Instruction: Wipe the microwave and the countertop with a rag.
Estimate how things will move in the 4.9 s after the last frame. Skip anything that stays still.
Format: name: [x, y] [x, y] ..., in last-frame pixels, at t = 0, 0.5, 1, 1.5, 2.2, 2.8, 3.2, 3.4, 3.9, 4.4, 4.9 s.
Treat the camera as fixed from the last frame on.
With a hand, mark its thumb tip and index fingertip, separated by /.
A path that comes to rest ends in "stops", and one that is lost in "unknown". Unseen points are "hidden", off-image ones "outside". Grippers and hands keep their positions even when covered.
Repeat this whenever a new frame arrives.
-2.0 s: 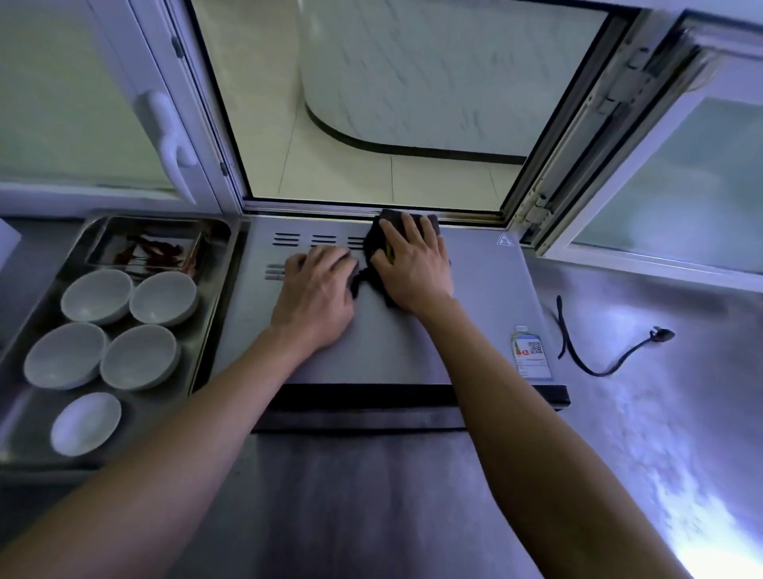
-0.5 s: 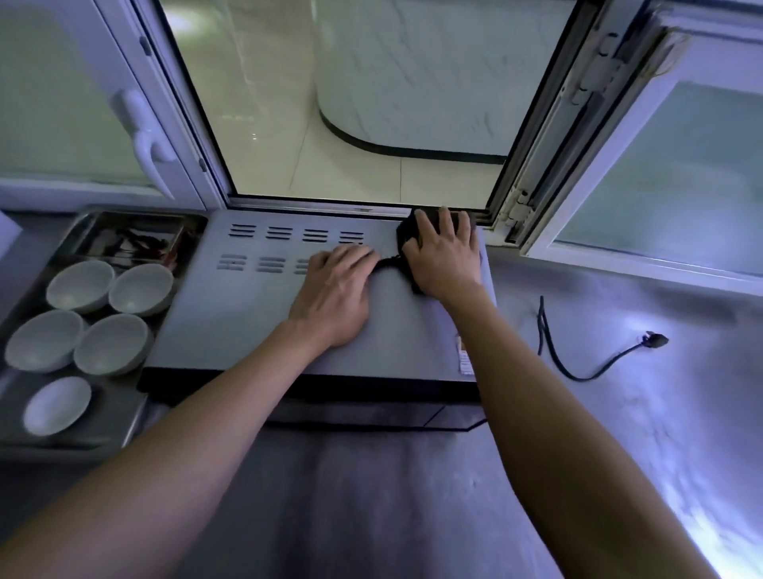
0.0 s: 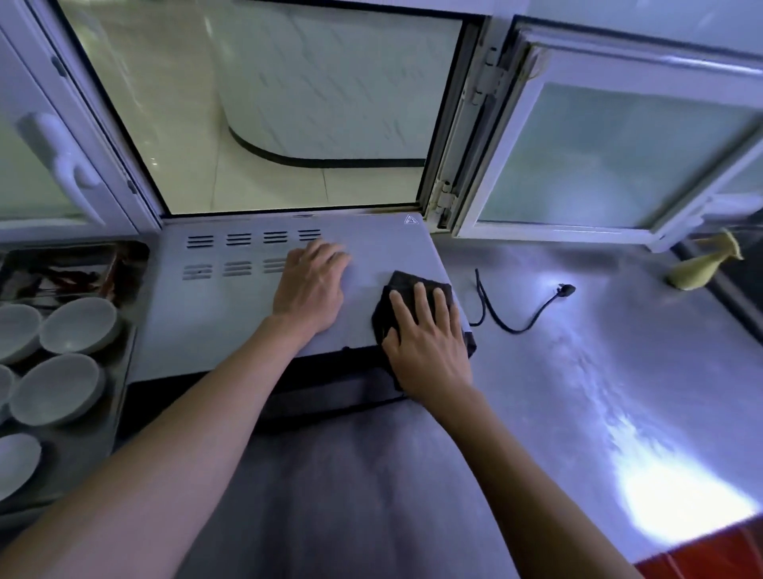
dark cleaning rag: [412, 315] [421, 287] [411, 235] [447, 299] [423, 261] [434, 316] [463, 302] [455, 337] [426, 319] [430, 248] [464, 316]
left hand: [325, 277]/[341, 265] [330, 278]/[352, 269] [337, 274]/[356, 263] [435, 236]/[432, 233] [432, 241]/[418, 221] [429, 239]/[417, 220] [425, 240]/[417, 221] [428, 241]/[418, 221] [421, 240]/[417, 219] [406, 242]/[412, 219] [416, 239]/[417, 223]
right hand: [395, 330]/[399, 293] [408, 289]/[419, 259] [401, 236]/[409, 210] [452, 289]/[445, 274] [430, 253]/[421, 238] [441, 314]/[436, 295] [467, 307]/[464, 279] [461, 337]/[456, 315] [431, 308]/[428, 292] [438, 245]/[434, 223] [466, 322]/[462, 292]

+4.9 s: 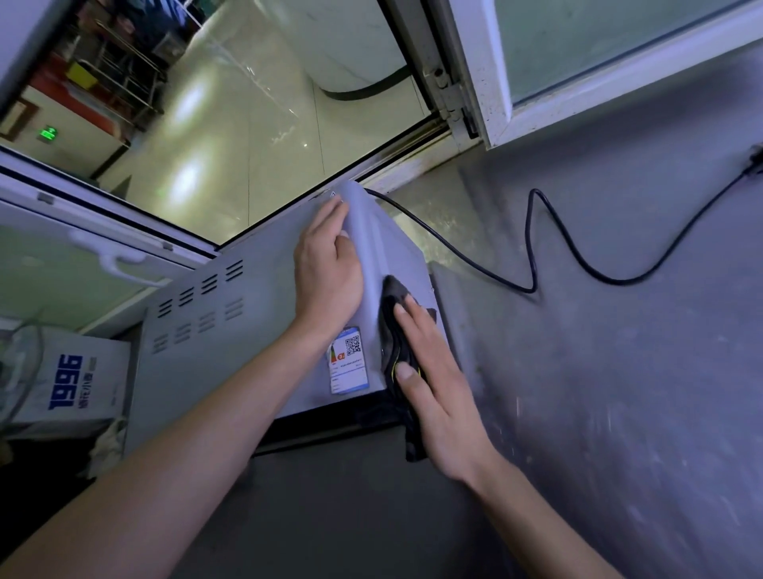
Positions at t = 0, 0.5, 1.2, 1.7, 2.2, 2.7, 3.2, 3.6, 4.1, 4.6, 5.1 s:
dark cleaning rag: [398, 351] [370, 229] [423, 292] [383, 325] [437, 387] [402, 419] [379, 444] [399, 412] [376, 435] [207, 475] [223, 462]
left hand: [332, 237]/[342, 203] [331, 245]/[339, 204] [330, 239]/[343, 201] [332, 237]/[340, 202] [331, 238]/[342, 204] [323, 277]/[345, 253] [279, 390]/[309, 357] [280, 382]/[309, 353] [286, 382]/[315, 356] [287, 383]/[318, 363] [282, 389]/[323, 358]
right hand: [401, 361]/[398, 308] [376, 221]/[370, 187] [427, 282]/[429, 255] [392, 331]/[390, 279] [442, 379]/[446, 343] [396, 434]/[433, 389] [345, 444]/[397, 427] [377, 413]/[423, 386] [338, 427]/[402, 415] [176, 468]/[212, 464] [192, 453]/[224, 451]

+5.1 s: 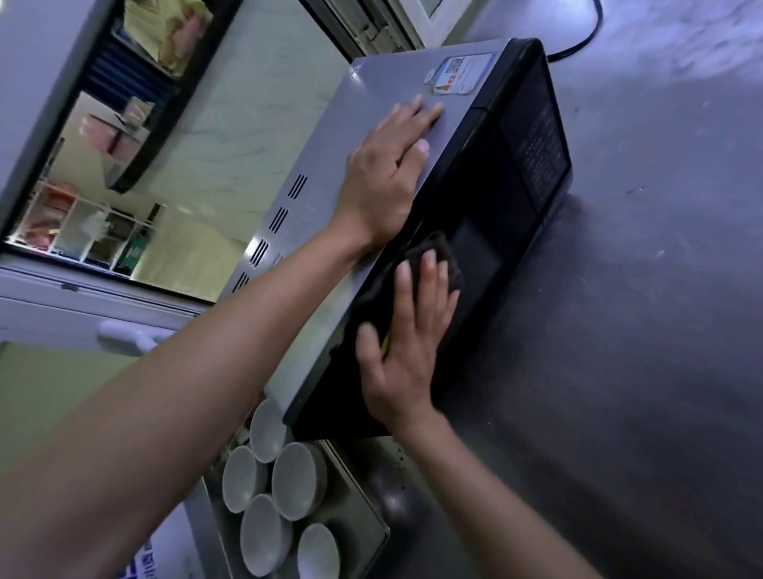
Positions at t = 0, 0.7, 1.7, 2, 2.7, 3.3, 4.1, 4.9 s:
dark cleaning rag: [405, 286] [540, 124] [417, 348] [497, 206] [494, 239] [417, 375] [546, 182] [380, 368]
left hand: [420, 143]/[435, 111] [421, 138]/[436, 100] [421, 142]/[434, 109] [419, 144]/[432, 110] [424, 198]/[432, 155] [408, 235]/[417, 185] [412, 234]/[420, 180] [391, 217]/[412, 196]
right hand: [363, 315]/[401, 258] [522, 129]/[566, 92] [384, 363]/[424, 319] [469, 222]/[509, 180] [470, 250]/[508, 215] [386, 394]/[426, 351] [534, 187]/[575, 163] [346, 395]/[388, 343]

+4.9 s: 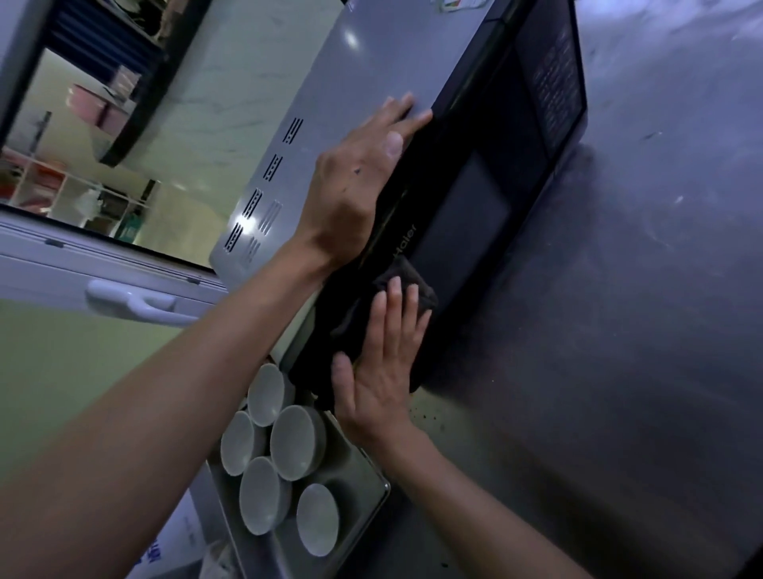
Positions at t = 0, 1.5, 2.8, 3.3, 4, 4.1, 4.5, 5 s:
dark cleaning rag: [381, 313] [399, 327] [572, 131] [358, 260] [224, 457] [215, 459] [235, 404] [245, 335]
left hand: [395, 144]/[418, 125] [384, 141]/[416, 128] [398, 157]/[405, 127] [390, 397]/[386, 368] [171, 476]/[248, 412] [156, 477]/[232, 414] [184, 413]/[214, 372] [233, 334]/[224, 314]
right hand: [346, 341]/[390, 286] [360, 345]/[410, 302] [583, 106]/[579, 59] [355, 177]/[310, 122] [199, 437]/[165, 403] [186, 442]/[157, 403] [181, 362]/[167, 360] [247, 247]/[239, 244]

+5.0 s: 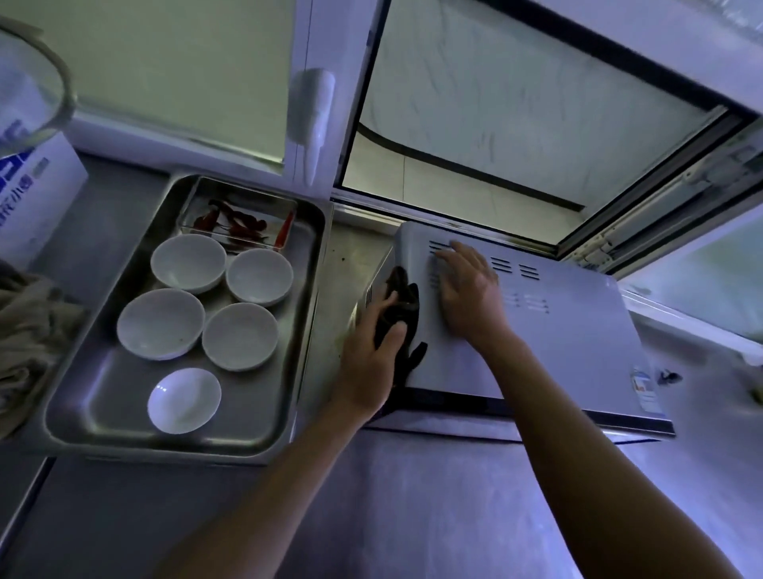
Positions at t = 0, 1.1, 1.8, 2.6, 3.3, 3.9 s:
dark cleaning rag: [397, 325] [374, 310] [401, 241] [366, 362] [403, 329] [391, 261]
left hand: [400, 320]/[399, 290] [375, 293]/[370, 275] [402, 225]/[406, 205] [367, 361]/[361, 337] [416, 303]/[405, 272] [395, 231]/[397, 226]
right hand: [447, 277]/[439, 258] [439, 254]/[434, 230] [439, 248]/[434, 230] stops

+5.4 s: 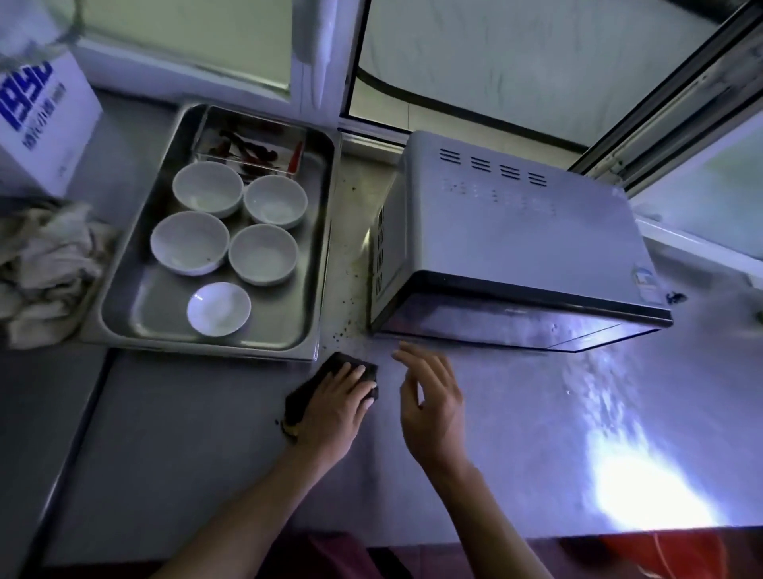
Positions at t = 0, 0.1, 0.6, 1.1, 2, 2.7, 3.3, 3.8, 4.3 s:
dark cleaning rag: [327, 392] [327, 398] [333, 395] [344, 322] [352, 247] [346, 320] [354, 240] [347, 301] [351, 371]
left hand: [370, 399]/[370, 384] [371, 426]/[372, 392] [284, 376]/[300, 363] [291, 334]/[307, 318] [296, 313]/[307, 297] [311, 323]/[317, 307] [296, 300]/[303, 282] [303, 318]/[312, 298] [327, 354]/[338, 337]
right hand: [414, 376]/[399, 354] [410, 408]/[398, 382] [309, 406]/[336, 376] [317, 353]/[337, 314] [335, 264]/[350, 238] [325, 345]/[339, 310] [337, 254]/[351, 230] [323, 328]/[334, 300] [328, 388]/[343, 352]

